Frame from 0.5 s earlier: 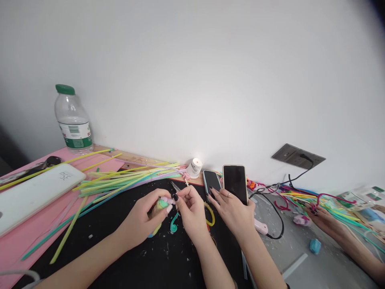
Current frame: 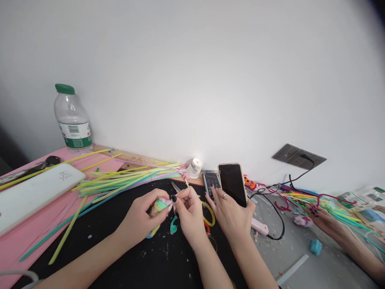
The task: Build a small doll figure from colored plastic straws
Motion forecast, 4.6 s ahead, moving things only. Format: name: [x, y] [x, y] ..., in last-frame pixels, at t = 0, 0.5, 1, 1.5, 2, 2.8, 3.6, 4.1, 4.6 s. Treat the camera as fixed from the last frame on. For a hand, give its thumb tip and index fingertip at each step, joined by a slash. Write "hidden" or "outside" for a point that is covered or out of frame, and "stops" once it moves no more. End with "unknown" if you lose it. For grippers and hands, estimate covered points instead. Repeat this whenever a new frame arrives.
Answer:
right hand: [230, 193]/[216, 193] [243, 189]/[221, 189] [261, 207]/[229, 200] [257, 206]/[227, 201] [256, 203]/[229, 198] [248, 187]/[224, 184] [229, 185]/[212, 187] [175, 196]/[179, 201] [176, 194]/[177, 199]

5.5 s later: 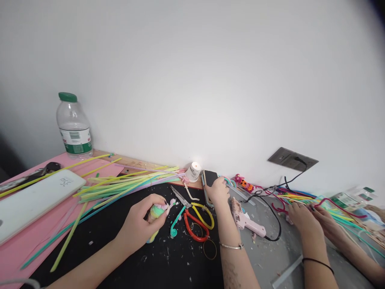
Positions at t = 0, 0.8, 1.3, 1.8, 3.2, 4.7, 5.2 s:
pastel pipe-cleaner doll: [155, 215] [156, 216] [157, 216] [157, 213] [159, 214] [160, 202] [161, 206]
pink hot glue gun: [245, 219] [245, 219] [245, 219] [245, 219] [245, 219] [198, 206] [197, 208]
small pink pipe-cleaner curl: [172, 203] [168, 208] [169, 208] [170, 206] [200, 194] hidden hidden
left hand: [164, 210]/[164, 209] [165, 212]/[164, 209] [166, 211]/[165, 208] [165, 211]/[166, 206] [169, 203]/[171, 194] [166, 203]/[166, 192] [167, 206]/[168, 194]
right hand: [207, 185]/[218, 181] [174, 205]/[175, 218] [175, 205]/[175, 220] [176, 201]/[175, 216] [205, 194]/[202, 190] [189, 214]/[186, 203] unknown

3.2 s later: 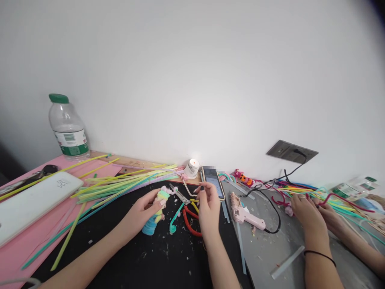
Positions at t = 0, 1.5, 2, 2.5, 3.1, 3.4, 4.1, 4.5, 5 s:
pastel pipe-cleaner doll: [156, 210] [158, 199] [159, 202] [159, 202] [155, 197] stops
pink hot glue gun: [244, 214] [195, 201] [194, 203] [193, 204] [235, 200] [236, 204] stops
left hand: [167, 199]/[169, 191] [163, 199]/[163, 189] [165, 202]/[166, 191] [164, 202]/[165, 191] [160, 197]/[160, 186] stops
right hand: [203, 189]/[200, 186] [186, 209]/[183, 199] unknown

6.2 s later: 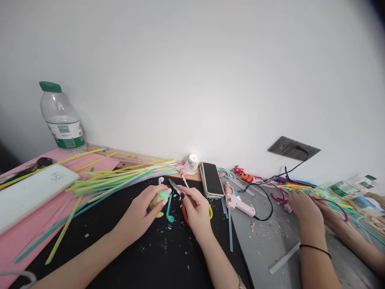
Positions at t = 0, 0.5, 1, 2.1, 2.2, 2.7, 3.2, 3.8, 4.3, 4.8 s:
left hand: [165, 199]/[168, 190] [166, 201]/[169, 192] [166, 201]/[170, 193] [166, 203]/[168, 191] [167, 204]/[167, 191] [167, 204]/[168, 195] [168, 205]/[170, 197] stops
right hand: [183, 196]/[178, 188] [180, 199]/[180, 194] [185, 192]/[186, 200] [185, 197]/[179, 192] [184, 197]/[181, 191] [181, 200]/[178, 197] stops

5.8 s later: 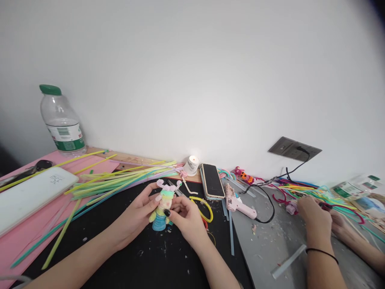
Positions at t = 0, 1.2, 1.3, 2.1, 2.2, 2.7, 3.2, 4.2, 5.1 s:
pastel pipe-cleaner doll: [163, 206] [169, 198] [165, 193] [166, 178] [166, 179] [170, 187] [168, 190] [168, 196] [159, 205]
small pink pipe-cleaner curl: [178, 185] [184, 178] [178, 173] [175, 160] [174, 161] [180, 169] [178, 171] [182, 181] [174, 191]
left hand: [162, 194]/[165, 184] [170, 205]/[173, 196] [169, 199]/[170, 191] [172, 183]/[173, 172] [171, 184]/[173, 173] [173, 193]/[176, 181] [171, 196]/[176, 187] [175, 197]/[173, 173] [173, 186]/[170, 188]
right hand: [167, 211]/[169, 205] [181, 195]/[176, 194] [186, 192]/[180, 192] [184, 183]/[178, 183] [183, 184]/[180, 182] [185, 183]/[183, 179] [175, 186]/[174, 187] [186, 182]/[183, 180] [176, 185]/[179, 189]

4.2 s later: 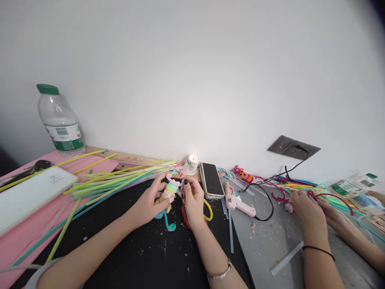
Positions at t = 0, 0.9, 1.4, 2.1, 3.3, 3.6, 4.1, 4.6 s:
pastel pipe-cleaner doll: [168, 195] [159, 205] [160, 206] [159, 206] [160, 206] [159, 206] [159, 204] [160, 198]
small pink pipe-cleaner curl: [182, 181] [173, 190] [175, 192] [176, 190] [175, 190] [174, 191] [175, 188] hidden
left hand: [175, 197]/[173, 173] [173, 186]/[170, 188] [175, 189]/[168, 192] [172, 189]/[168, 193] [174, 187]/[169, 193] [174, 188]/[169, 192] [173, 186]/[170, 191] [165, 179]/[170, 180]
right hand: [186, 181]/[183, 179] [176, 185]/[179, 189] [176, 184]/[181, 190] [179, 183]/[182, 191] [180, 187]/[179, 199] [179, 189]/[178, 200] [182, 187]/[177, 190] [158, 202]/[169, 184]

